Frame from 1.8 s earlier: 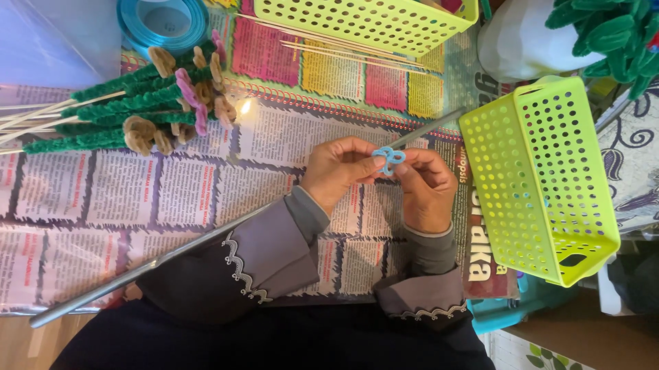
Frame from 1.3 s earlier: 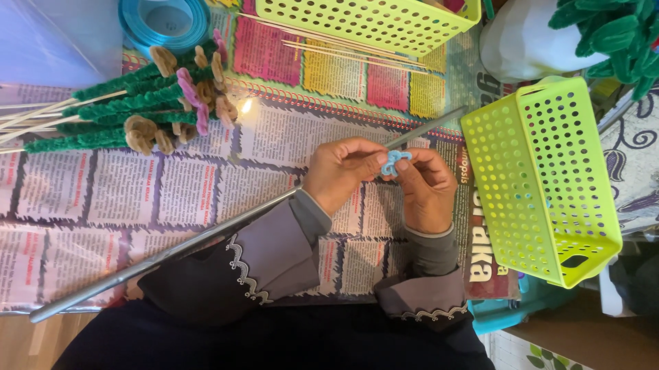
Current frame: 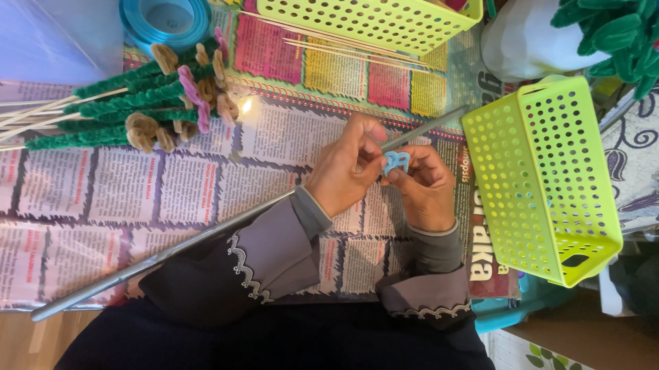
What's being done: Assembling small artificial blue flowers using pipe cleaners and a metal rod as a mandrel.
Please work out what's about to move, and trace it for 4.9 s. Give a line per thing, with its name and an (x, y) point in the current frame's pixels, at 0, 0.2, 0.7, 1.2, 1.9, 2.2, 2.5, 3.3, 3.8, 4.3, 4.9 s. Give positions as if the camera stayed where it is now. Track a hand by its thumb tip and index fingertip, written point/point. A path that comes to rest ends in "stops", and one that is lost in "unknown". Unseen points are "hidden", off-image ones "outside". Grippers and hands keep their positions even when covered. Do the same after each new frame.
left hand: (384, 161)/(377, 133) (391, 161)/(387, 147) (380, 159)/(372, 152) (378, 145)/(376, 138) (384, 167)/(382, 159) (388, 171)/(384, 165) (381, 161)/(378, 155) (389, 169)/(393, 164) (382, 158)/(389, 148) (385, 165)/(389, 155) (381, 158)/(383, 151)
right hand: (392, 172)/(399, 154) (391, 172)/(399, 154) (386, 172)/(390, 163) (393, 164)/(396, 153) (393, 167)/(398, 160) (405, 168)/(400, 164) (421, 154)/(408, 145) (403, 168)/(397, 158) (419, 156)/(402, 153) (408, 162)/(403, 155) (406, 160)/(403, 153)

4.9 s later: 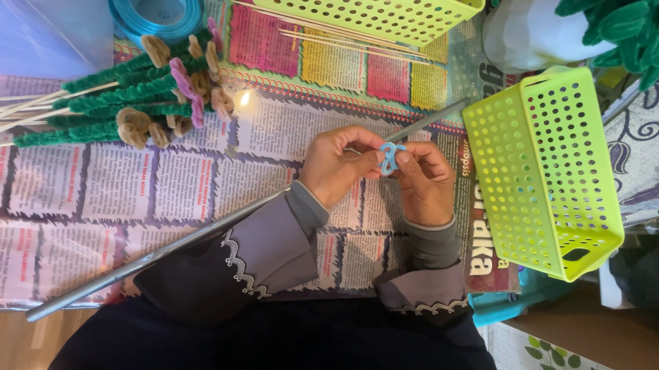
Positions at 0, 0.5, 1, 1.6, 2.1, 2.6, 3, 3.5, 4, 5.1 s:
small blue pipe cleaner flower: (390, 158) (388, 152) (388, 146) (391, 147) (404, 157) (393, 161) (391, 159) (399, 165) (400, 168) (383, 155)
left hand: (380, 154)/(383, 147) (375, 142)/(380, 138) (382, 158)/(382, 133) (380, 149)/(383, 129) (382, 145)/(396, 147) (382, 159)/(385, 151) (378, 156)/(380, 147) (386, 166)/(381, 163) (387, 164)/(383, 153) (378, 152)/(380, 142)
right hand: (405, 156)/(402, 149) (405, 159)/(395, 144) (425, 149)/(407, 141) (403, 160)/(400, 148) (415, 158)/(394, 147) (408, 159)/(398, 154) (404, 161)/(396, 152) (407, 166)/(394, 156) (408, 168)/(396, 159) (405, 160)/(393, 150)

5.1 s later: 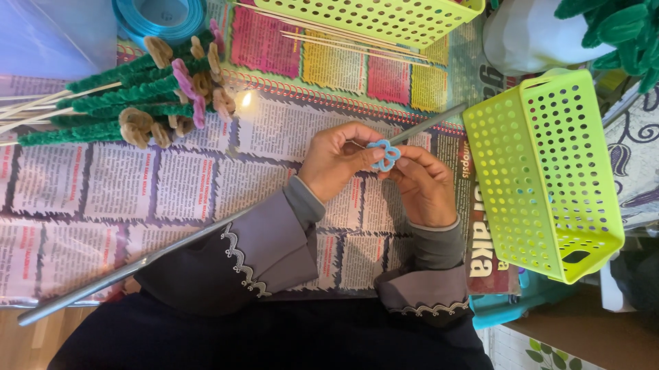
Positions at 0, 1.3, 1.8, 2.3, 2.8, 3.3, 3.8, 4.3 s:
small blue pipe cleaner flower: (384, 155) (512, 124) hidden hidden hidden hidden hidden hidden
long silver metal rod: (245, 212) (265, 194) (235, 167) (210, 161) (230, 163) (232, 185) (230, 185) (246, 184)
light blue pipe cleaner: hidden outside outside outside hidden (410, 146) (371, 128) (366, 124)
left hand: (379, 152)/(382, 143) (367, 152)/(390, 127) (348, 134)/(354, 118) (329, 137)/(334, 131) (333, 140)/(334, 132) (364, 170)/(332, 168) (359, 173)/(341, 170) (359, 166)/(345, 169)
right hand: (406, 160)/(395, 151) (526, 137)/(544, 129) (509, 37)/(512, 15) outside outside (433, 109)/(428, 110) (397, 93)/(393, 84) (382, 186)/(364, 164)

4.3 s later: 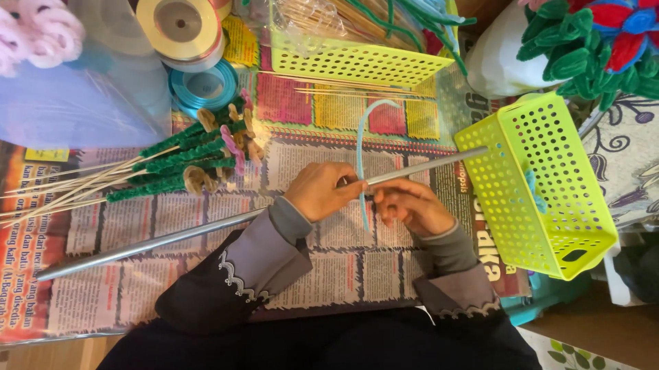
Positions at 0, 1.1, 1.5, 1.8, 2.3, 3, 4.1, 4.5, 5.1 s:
long silver metal rod: (266, 211) (286, 208) (289, 208) (291, 203) (298, 202) (307, 200) (298, 202) (301, 207) (314, 203)
light blue pipe cleaner: (360, 149) (389, 143) (393, 155) (385, 171) (395, 173) (393, 169) (400, 168) (408, 164) (412, 160)
left hand: (364, 185)/(352, 189) (370, 199)/(363, 187) (374, 192)/(359, 191) (369, 190)/(353, 184) (372, 193)/(359, 185) (370, 178)/(357, 184) (362, 184)/(358, 184) (368, 193)/(361, 193) (374, 193)/(378, 163)
right hand: (388, 201)/(370, 183) (388, 190)/(369, 166) (382, 192)/(367, 169) (378, 187)/(367, 168) (381, 180)/(370, 168) (376, 184)/(366, 166) (386, 194)/(371, 181) (388, 188)/(388, 165) (379, 184)/(385, 169)

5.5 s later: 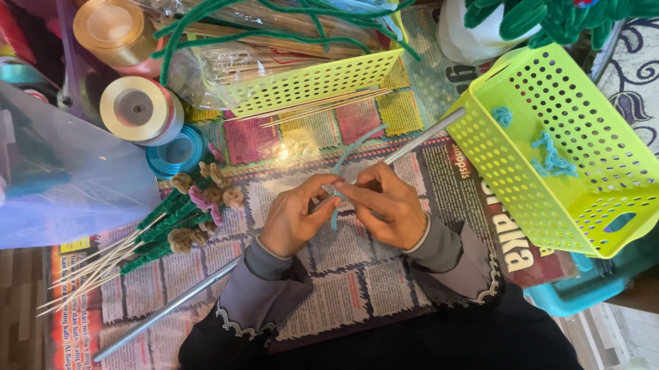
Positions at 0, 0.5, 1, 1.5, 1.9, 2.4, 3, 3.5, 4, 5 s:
long silver metal rod: (282, 233) (287, 230) (275, 227) (281, 235) (291, 236) (287, 225) (284, 222) (282, 228) (302, 233) (296, 219)
light blue pipe cleaner: (334, 187) (335, 195) (332, 186) (350, 199) (360, 204) (336, 188) (330, 185) (337, 190) (365, 204) (336, 192)
left hand: (337, 202)/(338, 178) (334, 206)/(339, 183) (329, 194)/(325, 175) (344, 210)/(343, 194) (354, 216)/(356, 191) (333, 201)/(335, 177) (327, 197)/(327, 172) (334, 200)/(334, 178) (357, 216)/(364, 197) (331, 205)/(338, 178)
right hand: (363, 204)/(346, 189) (350, 194)/(344, 166) (352, 214)/(344, 207) (360, 201)/(358, 191) (361, 186)/(369, 182) (379, 189)/(379, 178) (354, 195)/(349, 177) (358, 206)/(350, 194) (365, 182)/(370, 179) (353, 196)/(347, 185)

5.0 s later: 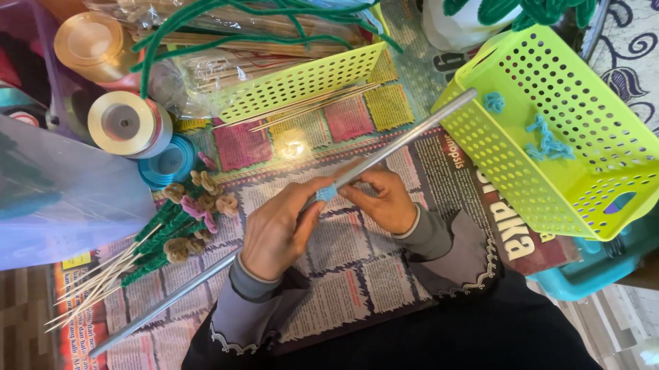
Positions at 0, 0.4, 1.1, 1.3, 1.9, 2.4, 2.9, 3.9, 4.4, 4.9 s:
long silver metal rod: (286, 222) (273, 224) (295, 230) (297, 232) (281, 219) (284, 224) (278, 230) (258, 238) (268, 233) (249, 227)
light blue pipe cleaner: (326, 192) (323, 185) (360, 203) (363, 205) (325, 190) (329, 194) (333, 193) (311, 200) (335, 183) (366, 137)
left hand: (321, 206)/(326, 179) (315, 195)/(320, 170) (343, 212)/(358, 192) (344, 214)/(360, 194) (316, 204)/(326, 175) (325, 208)/(328, 179) (328, 205)/(327, 181) (316, 209)/(314, 185) (341, 190)/(338, 169) (375, 145)/(368, 125)
right hand: (346, 195)/(339, 183) (349, 205)/(336, 195) (359, 183)/(365, 181) (360, 182)/(365, 180) (360, 198)/(351, 182) (347, 196)/(341, 182) (350, 191)/(344, 185) (399, 137)/(408, 112) (429, 122)/(432, 109) (411, 129)/(406, 116)

